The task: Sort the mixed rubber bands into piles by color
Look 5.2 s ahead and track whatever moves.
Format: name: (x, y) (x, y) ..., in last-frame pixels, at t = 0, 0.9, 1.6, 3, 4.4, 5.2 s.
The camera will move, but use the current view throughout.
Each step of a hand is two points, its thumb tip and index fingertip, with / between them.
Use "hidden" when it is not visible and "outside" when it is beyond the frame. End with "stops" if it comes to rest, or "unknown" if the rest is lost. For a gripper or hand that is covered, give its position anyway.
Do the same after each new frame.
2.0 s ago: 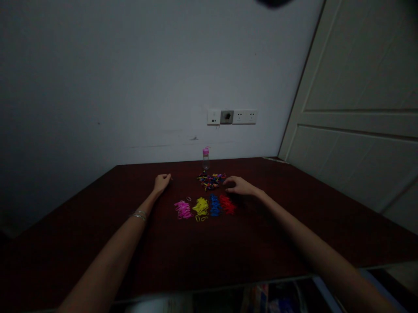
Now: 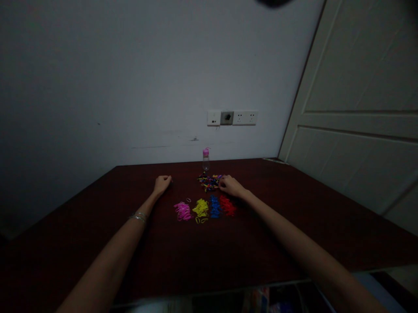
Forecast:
left hand: (170, 178)/(172, 183) (170, 178)/(172, 183) (171, 178)/(172, 183) (205, 194)/(205, 193) (216, 183)/(216, 184) (210, 178)/(209, 179)
right hand: (220, 187)/(220, 188) (220, 187)/(220, 189) (228, 182)/(228, 184) (242, 188)/(239, 185) stops

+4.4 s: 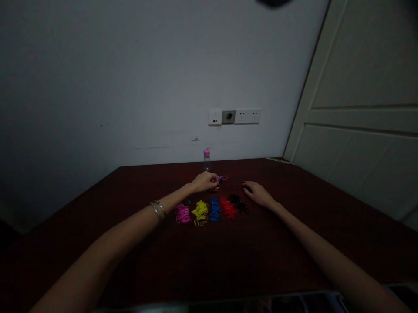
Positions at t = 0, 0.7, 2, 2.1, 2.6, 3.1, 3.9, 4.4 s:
red rubber band: (225, 177) (225, 177) (225, 177) (225, 178) (226, 178) (231, 179) (227, 196) hidden
left hand: (217, 184)/(217, 184) (211, 179)/(211, 179) (171, 177)/(173, 178) stops
right hand: (245, 189)/(241, 186) (244, 189)/(241, 186) (230, 181)/(228, 178) (228, 180)/(226, 178) (226, 178)/(227, 179) (232, 176)/(233, 176) (228, 196)/(228, 197) (244, 188)/(244, 184)

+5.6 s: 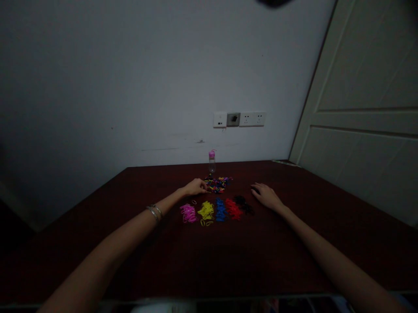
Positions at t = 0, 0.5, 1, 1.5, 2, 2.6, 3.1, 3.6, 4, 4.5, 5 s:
yellow rubber band: (208, 190) (205, 191) (205, 200) hidden hidden hidden hidden hidden hidden hidden hidden
black rubber band: hidden hidden hidden hidden hidden hidden (224, 190) (223, 190) (231, 188) (236, 194) hidden
left hand: (206, 192)/(207, 193) (203, 192)/(205, 194) (202, 200)/(204, 201) (197, 177)/(193, 182) (183, 175)/(185, 181) (182, 176)/(184, 180) stops
right hand: (253, 190)/(251, 187) (253, 190)/(251, 186) (253, 190)/(252, 187) (253, 190)/(251, 187) (253, 190)/(251, 186) (233, 183)/(230, 183) (224, 191)/(223, 192) (222, 190)/(224, 192) (232, 189)/(231, 191) (236, 191)/(236, 193) (252, 188)/(251, 184)

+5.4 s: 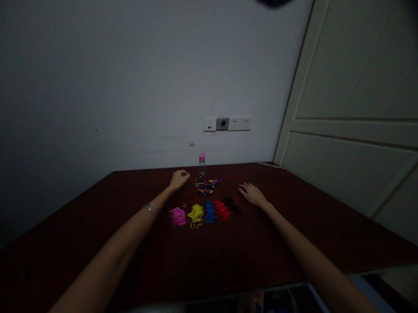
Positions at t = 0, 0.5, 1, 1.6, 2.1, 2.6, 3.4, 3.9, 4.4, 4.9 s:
pink rubber band: hidden hidden hidden hidden (194, 189) (174, 208) hidden hidden hidden hidden
left hand: (189, 175)/(189, 177) (221, 182)/(220, 181) (220, 181)/(219, 182) (222, 179)/(220, 180) (195, 191)/(195, 194) (172, 208)/(175, 207) (168, 180)/(171, 183) (169, 182)/(172, 185) stops
right hand: (239, 189)/(239, 186) (237, 190)/(238, 187) (237, 190)/(238, 187) (238, 190)/(238, 186) (239, 191)/(239, 187) (240, 191)/(240, 187) (240, 191)/(240, 186) (236, 190)/(233, 188) (211, 197)/(208, 195) (212, 194)/(211, 196)

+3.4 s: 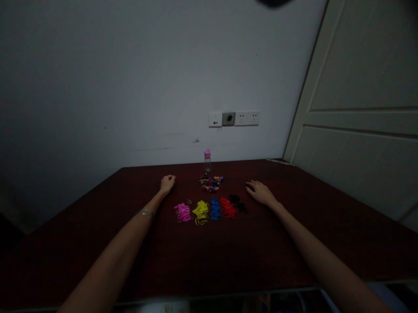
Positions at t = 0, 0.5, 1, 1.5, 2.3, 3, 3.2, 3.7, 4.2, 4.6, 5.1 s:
black rubber band: hidden hidden hidden (216, 190) (216, 188) (218, 187) (218, 186) (236, 192) hidden hidden hidden
left hand: (174, 176)/(176, 179) (175, 178)/(178, 181) (176, 180)/(179, 182) (176, 179)/(179, 182) (177, 180)/(179, 183) (177, 180)/(179, 183) (177, 180)/(179, 182) (177, 180)/(179, 183) (190, 180)/(191, 180) (215, 191)/(217, 191) (214, 191)/(215, 193)
right hand: (247, 188)/(246, 183) (242, 187)/(239, 184) (216, 193)/(213, 192) (217, 191)/(216, 193) (220, 189)/(219, 192) (219, 189)/(219, 191) (221, 187)/(219, 189) (238, 190)/(236, 192) (246, 188)/(243, 186) stops

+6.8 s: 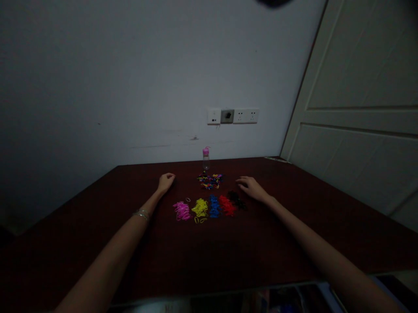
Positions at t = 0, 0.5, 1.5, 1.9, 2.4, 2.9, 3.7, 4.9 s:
yellow rubber band: hidden (217, 185) (219, 183) (219, 182) (217, 180) (217, 180) (204, 198) hidden
left hand: (173, 177)/(176, 177) (174, 177)/(176, 177) (174, 178)/(177, 177) (174, 178)/(177, 178) (205, 178)/(205, 178) (218, 183)/(217, 184) (180, 172)/(182, 175) (182, 176)/(184, 180)
right hand: (240, 185)/(235, 182) (220, 187)/(217, 186) (222, 182)/(221, 184) (221, 182)/(222, 183) (220, 180)/(221, 181) (220, 181)/(220, 181) (206, 195)/(206, 196) (206, 187)/(202, 188)

